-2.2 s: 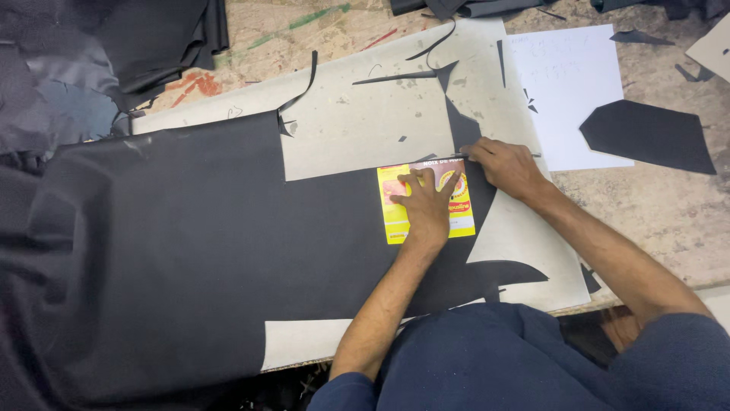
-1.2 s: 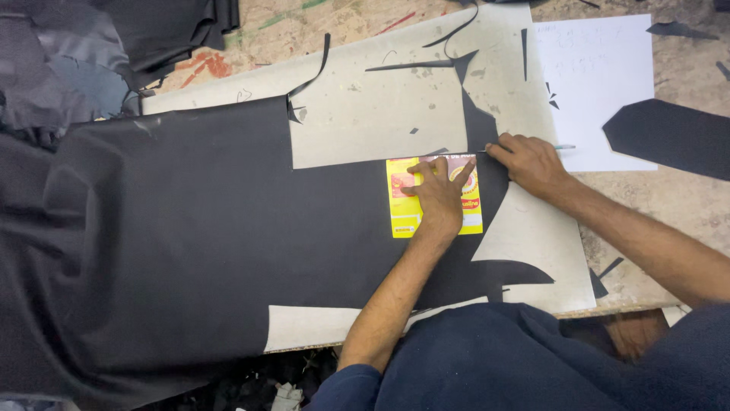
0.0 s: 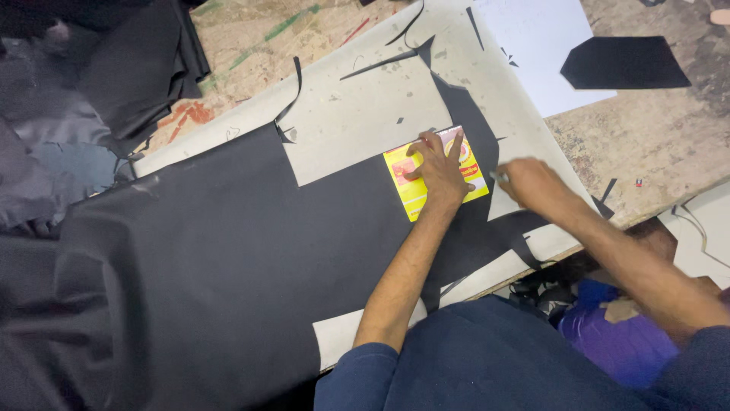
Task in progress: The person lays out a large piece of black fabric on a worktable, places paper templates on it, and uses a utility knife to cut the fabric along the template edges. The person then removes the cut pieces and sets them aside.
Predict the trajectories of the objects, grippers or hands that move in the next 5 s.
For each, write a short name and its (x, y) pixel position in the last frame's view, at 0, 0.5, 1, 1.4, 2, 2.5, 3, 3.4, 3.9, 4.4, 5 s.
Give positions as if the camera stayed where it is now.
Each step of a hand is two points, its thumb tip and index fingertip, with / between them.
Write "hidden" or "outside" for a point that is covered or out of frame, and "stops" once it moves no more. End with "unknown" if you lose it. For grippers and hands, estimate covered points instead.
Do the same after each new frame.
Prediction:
yellow printed cardboard template: (436, 174) (441, 167) (441, 167) (437, 168) (432, 169) (440, 160) (439, 169) (434, 167) (436, 161) (350, 198) (356, 196)
teal utility knife: (502, 177) (561, 167) (458, 204) (450, 208) (550, 141) (399, 174) (395, 156) (428, 100) (482, 161) (445, 127) (446, 171)
black fabric square: hidden hidden hidden hidden hidden hidden hidden hidden hidden (424, 166) (454, 109)
long black fabric offcut with thin tail: (468, 114) (547, 193) (538, 179) stops
left hand: (471, 189)/(458, 130) (435, 187)/(455, 140) (412, 184)/(448, 148) (422, 165)/(454, 149) (421, 178)/(446, 145) (465, 186)/(456, 183) (464, 188)/(455, 160) (448, 181)/(432, 154) (421, 178)/(383, 160) (333, 219)/(309, 204) (338, 216)/(313, 202)
right hand: (501, 183)/(502, 180) (535, 178)/(523, 172) (439, 216)/(425, 213) (426, 223)/(417, 215) (531, 157)/(514, 153) (413, 203)/(404, 207) (423, 187)/(411, 190) (417, 130)/(402, 120) (479, 170)/(475, 149) (440, 147)/(448, 133) (435, 174)/(425, 163)

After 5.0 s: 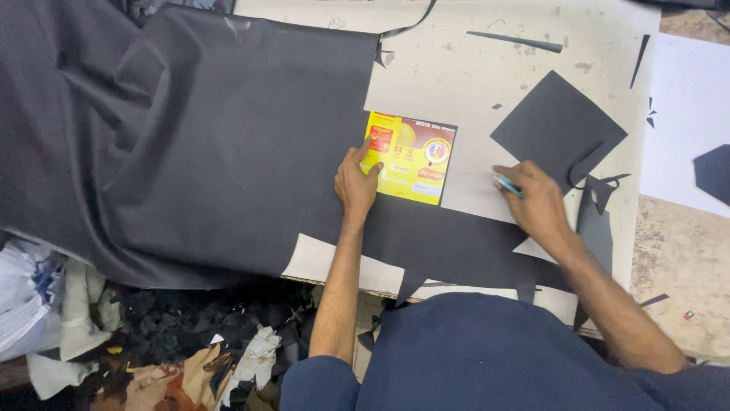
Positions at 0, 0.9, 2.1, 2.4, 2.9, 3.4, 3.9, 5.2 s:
yellow printed cardboard template: (408, 158) (408, 158) (407, 156) (409, 156) (412, 156) (418, 157) (422, 158) (430, 159)
teal utility knife: (509, 186) (451, 203) (451, 198) (451, 196) (475, 187) (406, 197) (405, 197) (378, 153)
left hand: (381, 165)/(368, 138) (381, 165)/(369, 138) (379, 161)/(367, 135) (377, 152)/(374, 137) (392, 147)/(421, 133) (393, 148)/(428, 134) (402, 142)/(428, 134) (438, 190)/(428, 184)
right hand: (496, 183)/(494, 166) (450, 209)/(444, 183) (450, 201)/(443, 177) (454, 202)/(446, 177) (482, 196)/(469, 174) (382, 197)/(376, 188) (382, 199)/(373, 183) (373, 178)/(366, 177)

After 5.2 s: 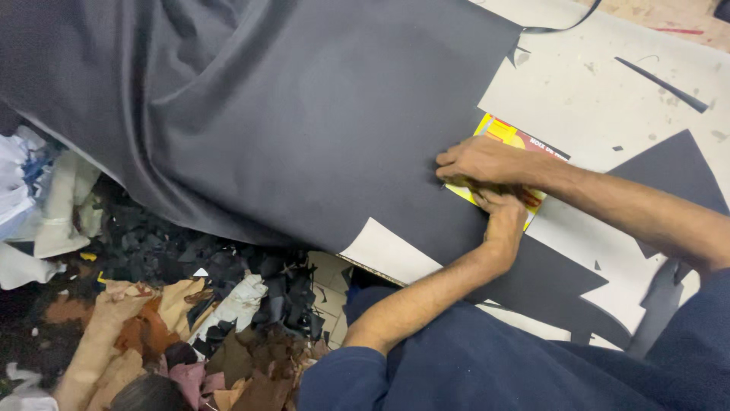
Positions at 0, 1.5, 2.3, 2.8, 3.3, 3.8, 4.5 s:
yellow printed cardboard template: (505, 171) (414, 110) (422, 107) (429, 110) (443, 125) (453, 136) (428, 101)
teal utility knife: (470, 154) (552, 81) stops
black fabric square: (667, 183) (667, 183) (644, 184) (659, 127) outside outside outside
black fabric square: hidden (482, 158) (634, 173) (652, 120) outside outside outside
long black fabric offcut with thin tail: (662, 303) (662, 303) (662, 303) (677, 326) (518, 141) (536, 194) (549, 231)
left hand: (502, 205)/(494, 195) (397, 121)/(391, 121) (401, 123)/(384, 120) (407, 129)/(390, 125) (423, 154)/(403, 140) (433, 166)/(414, 151) (409, 125)/(380, 106)
right hand: (455, 178)/(445, 175) (522, 146)/(549, 128) (672, 182)/(725, 166) (714, 116)/(720, 96) outside outside (624, 333)/(631, 324)

